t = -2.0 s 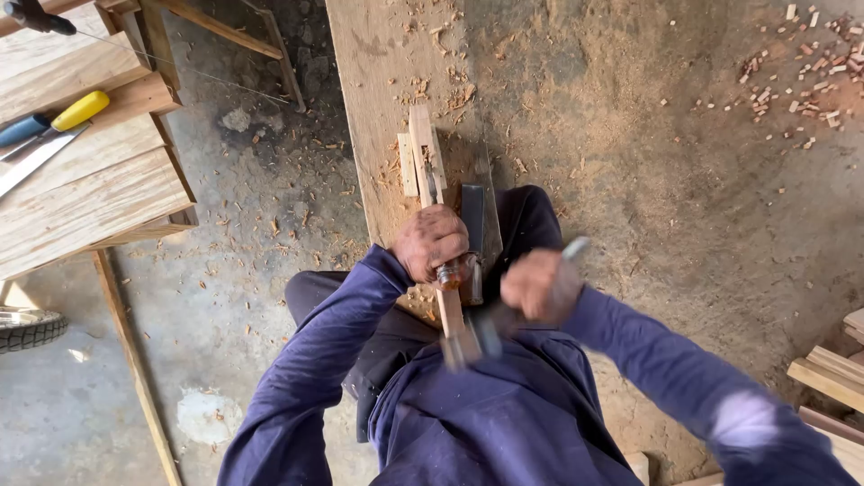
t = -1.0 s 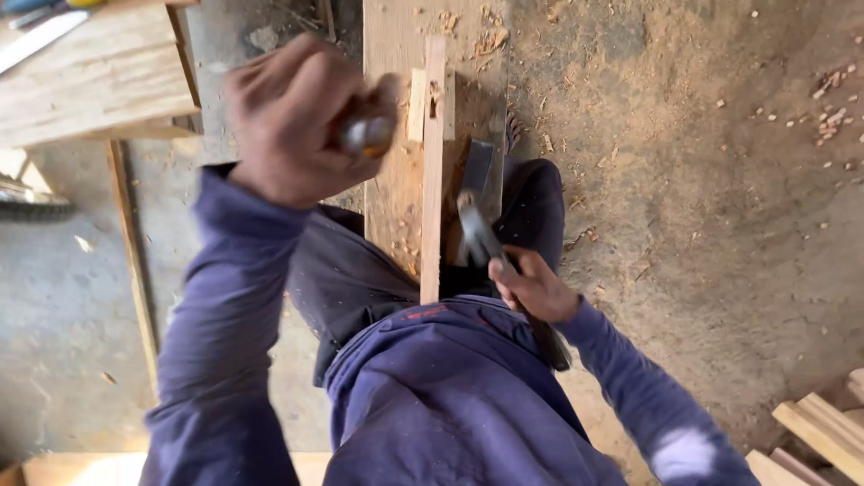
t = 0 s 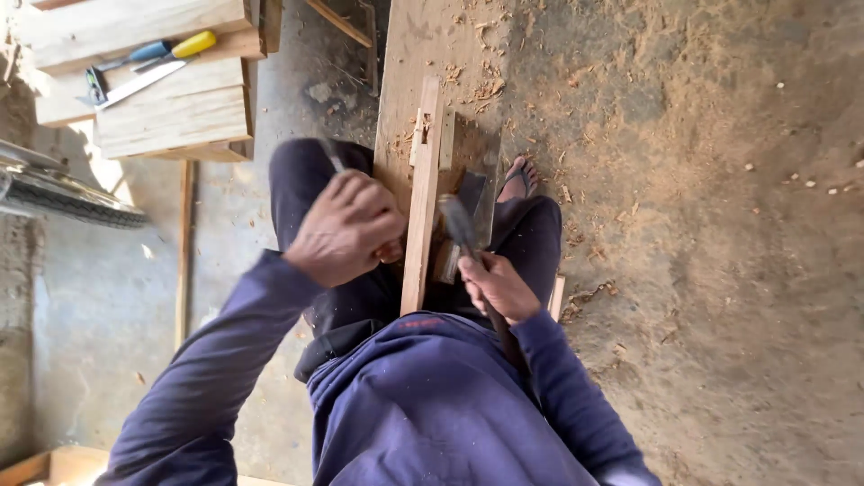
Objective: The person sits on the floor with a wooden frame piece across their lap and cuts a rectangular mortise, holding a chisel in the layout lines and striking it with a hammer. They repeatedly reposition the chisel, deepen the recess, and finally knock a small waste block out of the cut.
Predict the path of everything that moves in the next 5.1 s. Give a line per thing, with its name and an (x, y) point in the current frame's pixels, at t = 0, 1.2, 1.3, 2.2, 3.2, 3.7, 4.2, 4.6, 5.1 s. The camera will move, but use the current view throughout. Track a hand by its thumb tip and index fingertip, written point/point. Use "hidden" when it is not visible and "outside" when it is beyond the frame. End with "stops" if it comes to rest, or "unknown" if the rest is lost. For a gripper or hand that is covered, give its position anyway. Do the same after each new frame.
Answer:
claw hammer with dark handle: (473, 251) (535, 262) (537, 259) (535, 264) (533, 261) (530, 255) (530, 250) (516, 246) (505, 251)
narrow chisel with amber handle: (358, 203) (377, 200) stops
wide chisel with wooden handle: (464, 205) (464, 205) (464, 205) (464, 205) (461, 172) (335, 71) (342, 76) (348, 80) (340, 79)
left hand: (396, 246)/(390, 226) (434, 164)/(417, 111) (427, 174)/(410, 124) (450, 180)/(426, 120) (478, 201)/(488, 163) (338, 45)/(327, 41) (328, 31)/(321, 34) (338, 38)/(332, 42) (323, 35)/(318, 34)
right hand: (462, 260)/(469, 277) (521, 258)/(519, 276) (524, 256)/(521, 273) (526, 261)/(518, 280) (522, 256)/(516, 273) (501, 261)/(513, 264) (492, 259)/(500, 273) (481, 257)/(487, 270) (471, 263)/(482, 273)

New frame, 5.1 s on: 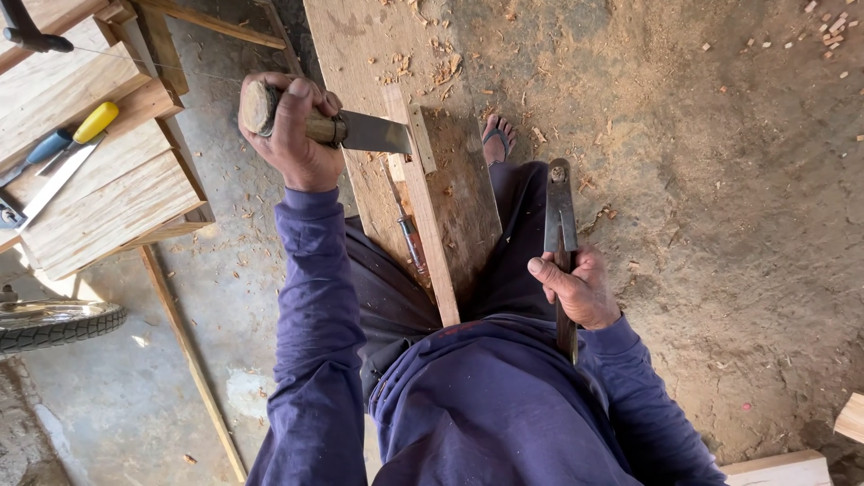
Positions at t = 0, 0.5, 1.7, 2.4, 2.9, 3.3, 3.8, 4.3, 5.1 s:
claw hammer with dark handle: (562, 238) (555, 241) (552, 240) (548, 209) (502, 139) (416, 105) (391, 125) (413, 134) (399, 95)
wide chisel with wooden handle: (332, 128) (338, 136) (354, 148) (354, 137) (353, 125) (351, 116) (369, 132) (385, 133) (384, 117)
left hand: (298, 87)/(288, 86) (309, 97)/(300, 98) (359, 126)/(340, 125) (379, 113)/(362, 110) (378, 95)/(361, 97) (390, 93)/(366, 86) (410, 104)/(394, 91) (423, 109)/(415, 102) (421, 115)/(404, 101)
right hand: (532, 263)/(544, 267) (529, 264)/(543, 265) (528, 266)/(543, 266) (517, 241)/(537, 245) (495, 190)/(504, 162) (430, 172)/(423, 70) (424, 181)/(385, 102) (441, 187)/(405, 111) (440, 184)/(404, 90)

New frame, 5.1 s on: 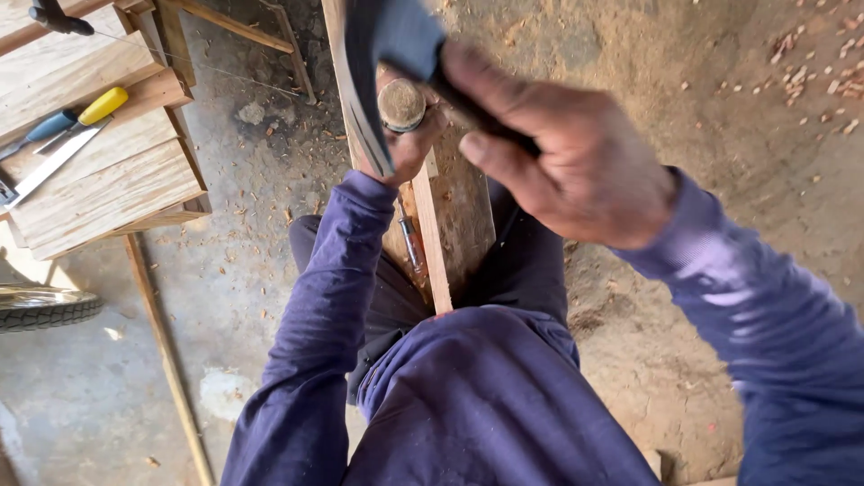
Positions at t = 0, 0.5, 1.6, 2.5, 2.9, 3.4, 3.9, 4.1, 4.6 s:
claw hammer with dark handle: (445, 78) (451, 78) (465, 105) (431, 102) (482, 102) (463, 96) (426, 102) (435, 50) (434, 130)
wide chisel with wooden handle: (402, 111) (411, 99) (376, 63) (397, 97) (384, 62) (374, 64) (391, 104) hidden hidden
left hand: (438, 112)/(423, 97) (442, 101)/(429, 87) (411, 66)/(374, 31) (434, 83)/(431, 80) (404, 45)/(407, 48) (395, 49)/(383, 35) (426, 91)/(407, 56) (436, 90)/(422, 96) (447, 115)/(437, 114)
right hand: (472, 163)/(452, 73) (467, 151)/(460, 51) (479, 153)/(472, 70) (458, 142)/(440, 68) (490, 149)/(486, 73) (476, 142)/(469, 65) (452, 146)/(433, 68) (461, 132)/(443, 33) (465, 165)/(444, 92)

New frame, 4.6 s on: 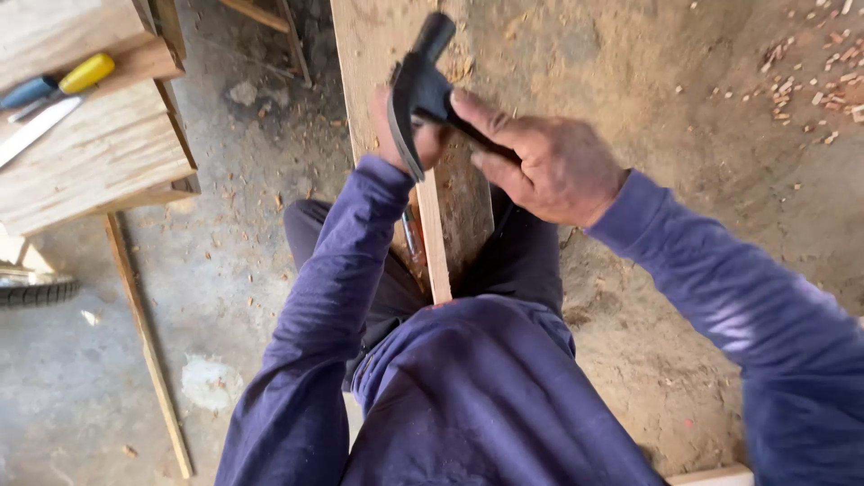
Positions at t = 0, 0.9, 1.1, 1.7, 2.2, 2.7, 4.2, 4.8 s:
claw hammer with dark handle: (456, 115) (507, 190) (486, 207) (494, 184) (494, 184) (476, 205) (558, 230) (562, 171)
wide chisel with wooden handle: hidden (337, 52) (239, 101) (270, 240) (306, 225) (374, 98) (454, 61) (461, 70)
left hand: (455, 109)/(444, 107) (358, 11)/(347, 13) (223, 96)/(148, 96) (251, 268)/(214, 267) (304, 225)/(265, 225) (403, 105)/(357, 53) (496, 61)/(480, 35) (499, 76)/(485, 51)
right hand: (479, 155)/(464, 79) (498, 205)/(508, 168) (478, 215)/(494, 185) (407, 148)/(429, 155) (424, 137)/(437, 149) (462, 224)/(481, 217) (526, 255)/(537, 257) (563, 204)/(549, 212)

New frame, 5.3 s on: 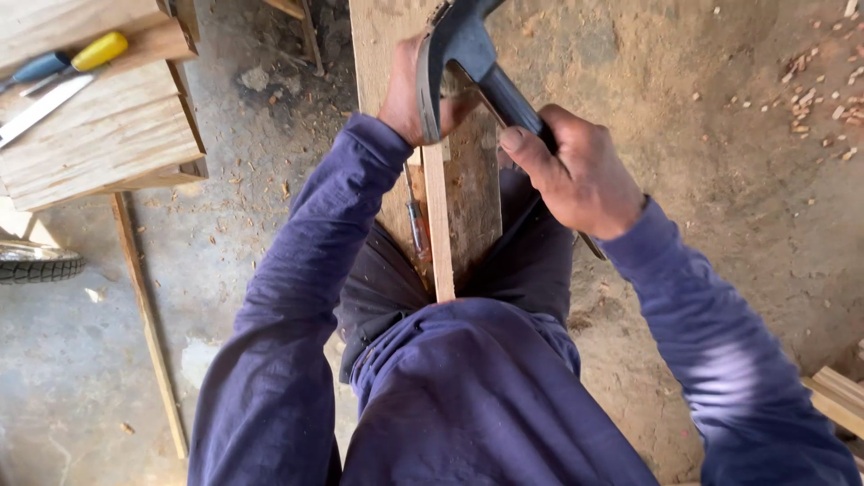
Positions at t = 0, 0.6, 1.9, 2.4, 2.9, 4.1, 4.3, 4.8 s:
claw hammer with dark handle: (499, 92) (539, 71) (501, 102) (480, 128) (560, 126) (555, 111) (555, 113) (518, 112)
wide chisel with wooden handle: (446, 70) (423, 76) hidden hidden (447, 52) (452, 77) (451, 80) (442, 77)
left hand: (482, 91)/(477, 53) (478, 106)/(466, 45) (482, 110)/(480, 80) (462, 115)/(458, 82) (482, 55)/(469, 38) (471, 78)/(471, 55) (471, 80)/(470, 61) (475, 95)/(461, 37)
right hand: (511, 138)/(522, 152) (532, 138)/(550, 146) (521, 154)/(523, 165) (501, 175)/(531, 173) (563, 170)/(565, 188) (560, 157)/(565, 175) (559, 155)/(568, 177) (538, 155)/(547, 164)

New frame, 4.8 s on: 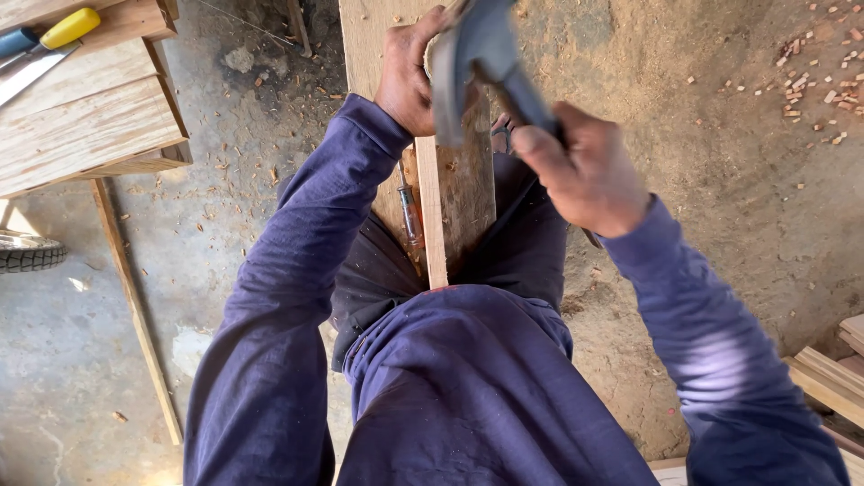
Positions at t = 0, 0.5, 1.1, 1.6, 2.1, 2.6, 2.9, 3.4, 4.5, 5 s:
claw hammer with dark handle: (520, 94) (495, 78) (542, 44) (622, 175) (602, 247) (608, 242) (601, 247) (648, 279) (492, 301) (450, 326)
narrow chisel with amber handle: (406, 200) (406, 200) (406, 200) (406, 200) (406, 200) (406, 200) (402, 192) (448, 239) (411, 183) (403, 182)
wide chisel with wooden handle: (437, 59) (432, 51) (426, 40) (507, 186) (467, 176) (474, 187) stops
left hand: (473, 78)/(459, 16) (470, 75)/(462, 37) (459, 61)/outside (529, 260)/(544, 245) (475, 241)/(475, 233) (412, 230)/(426, 214) (408, 215)/(413, 208) (468, 270)/(472, 247) (453, 242)/(442, 223) (442, 246)/(438, 226)
right hand: (539, 141)/(545, 151) (503, 127)/(514, 144) (527, 109)/(542, 131) (614, 206)/(589, 219) (618, 253)/(585, 271) (617, 252)/(585, 269) (606, 270)/(572, 276) (592, 307)/(592, 288) (483, 320)/(485, 306) (444, 335)/(474, 314)

